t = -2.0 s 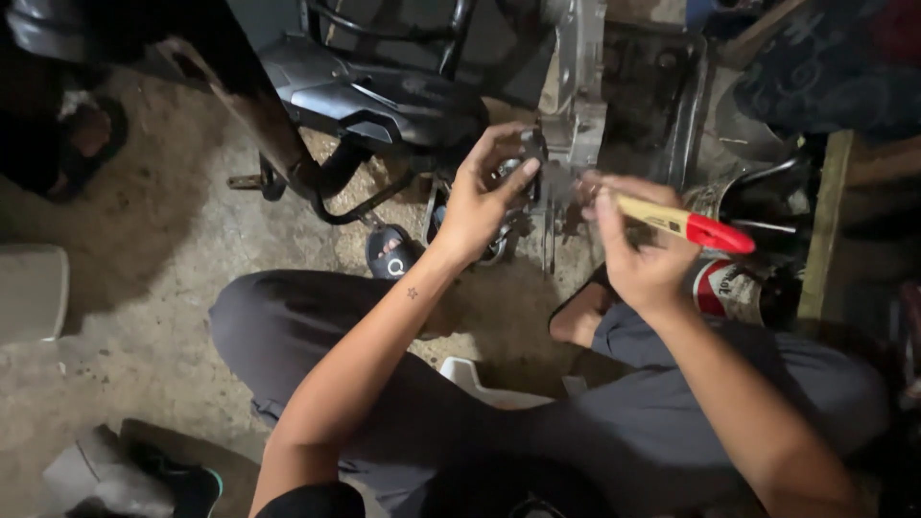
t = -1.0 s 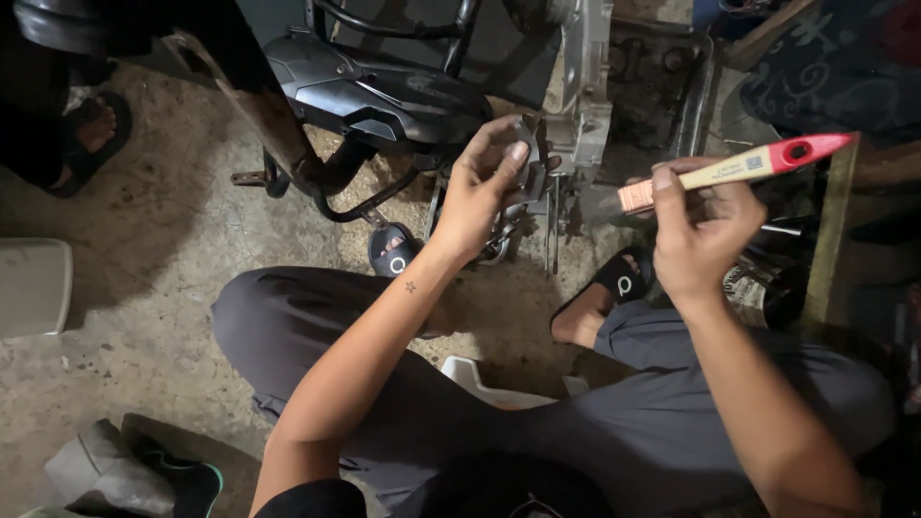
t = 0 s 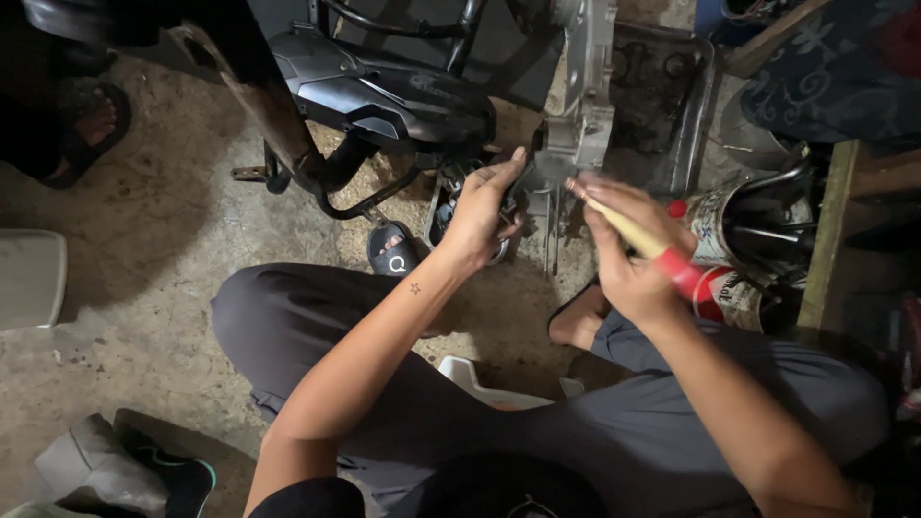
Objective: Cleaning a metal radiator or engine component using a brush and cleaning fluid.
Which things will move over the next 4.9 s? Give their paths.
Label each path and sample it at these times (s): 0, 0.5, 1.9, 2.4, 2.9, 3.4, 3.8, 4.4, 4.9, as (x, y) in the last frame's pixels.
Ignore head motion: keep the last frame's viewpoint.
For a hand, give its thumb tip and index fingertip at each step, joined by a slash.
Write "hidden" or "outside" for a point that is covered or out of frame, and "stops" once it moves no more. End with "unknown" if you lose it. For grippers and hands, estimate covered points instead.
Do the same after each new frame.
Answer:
wooden paintbrush with red tip: (629, 230) (611, 238) (577, 252) (638, 214) (580, 247) (626, 242) (634, 232) (619, 245) (594, 253)
small dark gray metal part: (527, 180) (528, 181) (527, 187) (517, 181) (516, 178) (509, 186) (510, 186) (503, 193) (513, 190)
left hand: (522, 153)/(534, 180) (525, 153)/(536, 180) (470, 133)/(557, 146) (520, 152)/(540, 148) (510, 144)/(565, 148) (513, 149)/(558, 153) (507, 141)/(536, 156) (508, 142)/(547, 150) (508, 140)/(558, 146)
right hand: (584, 206)/(584, 196) (573, 215)/(577, 202) (548, 241)/(540, 233) (602, 194)/(600, 181) (543, 234)/(533, 224) (586, 235)/(585, 220) (596, 215)/(591, 201) (584, 238)/(581, 224) (545, 242)/(542, 233)

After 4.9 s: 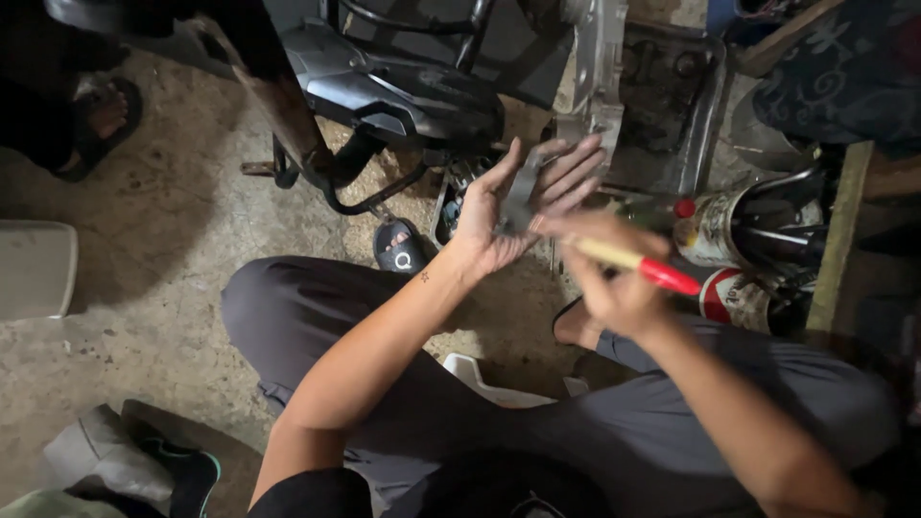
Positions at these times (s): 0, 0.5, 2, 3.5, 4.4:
wooden paintbrush with red tip: (602, 250) (670, 237) (824, 170) (685, 153) (668, 142)
left hand: (517, 137)/(567, 143) (532, 149)/(540, 141) (486, 215)/(488, 210) (554, 206)/(546, 193) (477, 219)/(472, 197)
right hand: (552, 239)/(550, 230) (636, 218)/(629, 203) (782, 158)/(787, 147) (695, 168)/(700, 161) (671, 153)/(680, 153)

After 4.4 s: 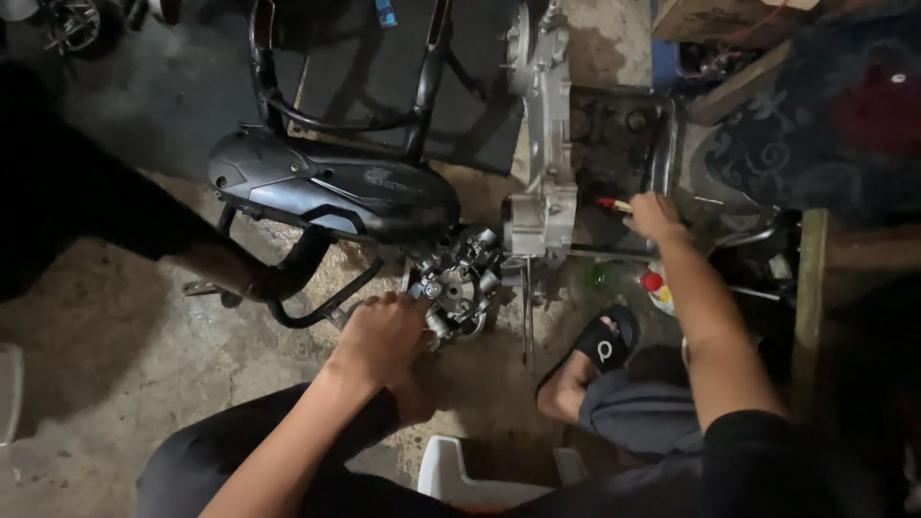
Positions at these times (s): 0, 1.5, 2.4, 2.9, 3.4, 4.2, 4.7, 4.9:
wooden paintbrush with red tip: (623, 207) (632, 291) (613, 315) (591, 343) (589, 319) (628, 298) (633, 288) (654, 256)
curved silver metal bracket: (426, 291) (490, 294) (485, 309) (505, 324) (499, 319) (494, 313) (486, 308) (494, 304)
green plastic bottle with red cap: (622, 278) (598, 307) outside outside outside (564, 356) (564, 369) (564, 369)
left hand: (423, 339)/(416, 313) (463, 280)/(481, 257) (469, 336)/(485, 272) (500, 340)/(505, 286) (494, 342)/(496, 284) (483, 303)/(492, 281) (497, 338)/(479, 271) (506, 346)/(494, 269)
right hand: (628, 219)/(636, 217) (611, 306)/(635, 279) (912, 361)/(776, 244) (544, 391)/(564, 315) (558, 366)/(579, 287) (596, 319)/(618, 303) (610, 326)/(636, 284) (657, 272)/(657, 264)

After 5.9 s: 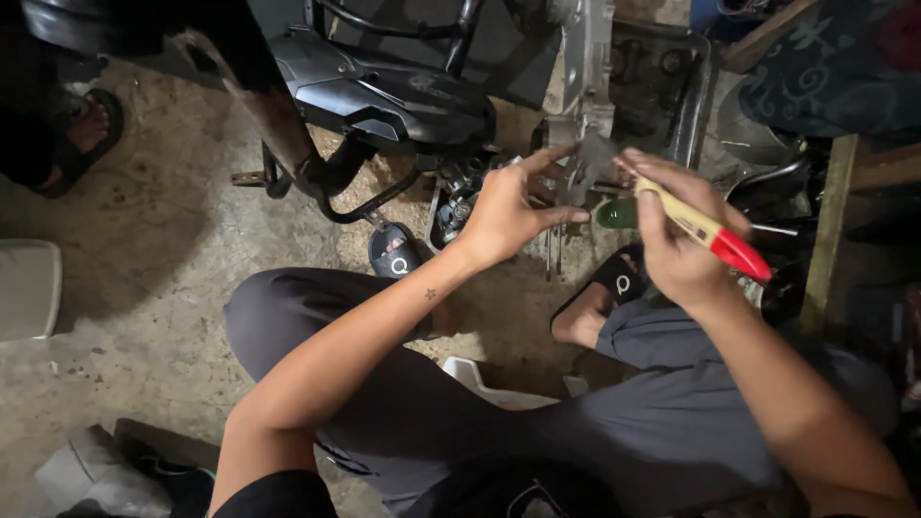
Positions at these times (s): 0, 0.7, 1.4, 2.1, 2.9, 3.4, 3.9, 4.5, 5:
wooden paintbrush with red tip: (673, 210) (678, 210) (682, 211) (699, 215) (719, 216) (711, 206) (701, 211) (697, 210) (637, 262)
curved silver metal bracket: (573, 178) (581, 175) (585, 176) (580, 169) (581, 163) (591, 162) (585, 173) (583, 164) (566, 166)
left hand: (592, 216)/(574, 146) (596, 211)/(572, 142) (595, 214)/(577, 142) (587, 208)/(564, 143) (589, 202)/(578, 130) (578, 192)/(579, 139) (583, 197)/(583, 150) (575, 172)/(585, 146) (557, 171)/(574, 147)
right hand: (638, 184)/(633, 170) (641, 185)/(638, 172) (633, 187)/(634, 175) (656, 203)/(646, 196) (659, 202)/(645, 200) (682, 191)/(683, 167) (666, 194)/(662, 176) (661, 186)/(662, 176) (596, 242)/(591, 231)

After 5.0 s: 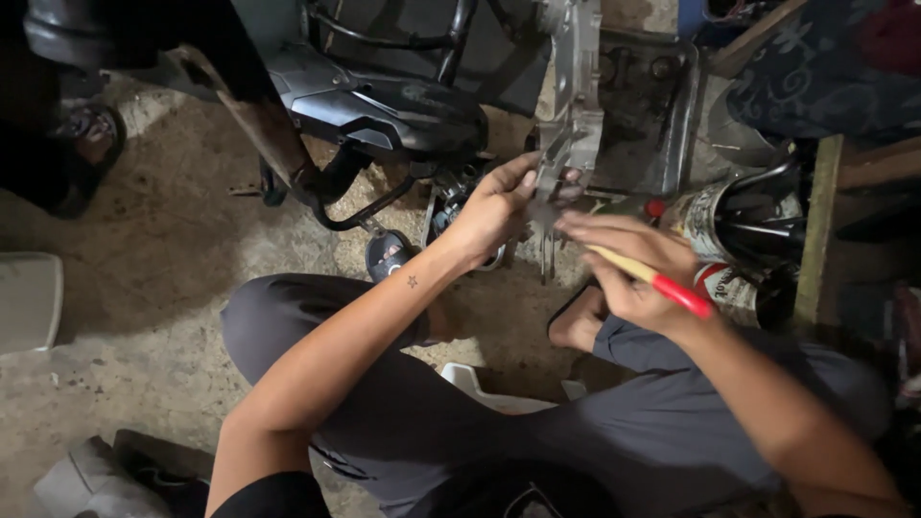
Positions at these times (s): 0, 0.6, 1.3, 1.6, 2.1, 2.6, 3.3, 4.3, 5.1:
wooden paintbrush with red tip: (619, 260) (673, 232) (605, 274) (634, 255) (593, 286) (609, 275) (596, 281) (635, 240) (628, 224)
curved silver metal bracket: (553, 170) (545, 174) (542, 185) (546, 187) (542, 189) (540, 182) (545, 182) (551, 179) (546, 173)
left hand: (543, 175)/(560, 151) (535, 163)/(558, 167) (540, 173)/(552, 172) (547, 176)/(560, 174) (547, 168)/(554, 170) (533, 153)/(559, 167) (535, 159)/(550, 181) (547, 156)/(556, 157) (538, 153)/(550, 180)
right hand: (579, 242)/(574, 232) (635, 211)/(635, 198) (564, 264)/(558, 259) (594, 225)/(591, 217) (562, 265)/(560, 249) (564, 268)/(557, 258) (558, 268)/(549, 257) (591, 221)/(590, 213) (599, 210)/(597, 204)

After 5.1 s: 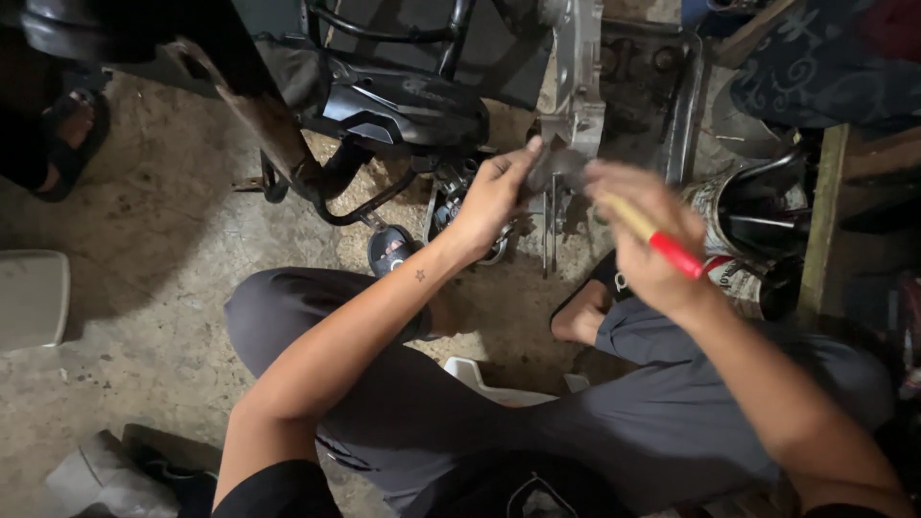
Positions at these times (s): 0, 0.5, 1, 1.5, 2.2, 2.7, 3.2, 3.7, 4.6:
wooden paintbrush with red tip: (629, 214) (592, 262) (610, 248) (628, 223) (604, 256) (568, 278) (617, 229) (620, 249) (591, 247)
curved silver metal bracket: (547, 165) (548, 164) (548, 172) (550, 178) (538, 182) (529, 184) (528, 176) (533, 176) (523, 175)
left hand: (539, 145)/(551, 172) (541, 143)/(556, 169) (542, 154)/(550, 179) (545, 147)/(555, 178) (541, 143)/(560, 172) (525, 138)/(578, 162) (521, 144)/(529, 176) (527, 142)/(536, 168) (521, 139)/(537, 162)
right hand: (599, 201)/(597, 194) (547, 254)/(545, 244) (560, 234)/(561, 232) (604, 196)/(596, 180) (574, 225)/(565, 213) (526, 261)/(516, 251) (599, 223)/(597, 202) (567, 234)/(566, 225) (551, 237)/(540, 228)

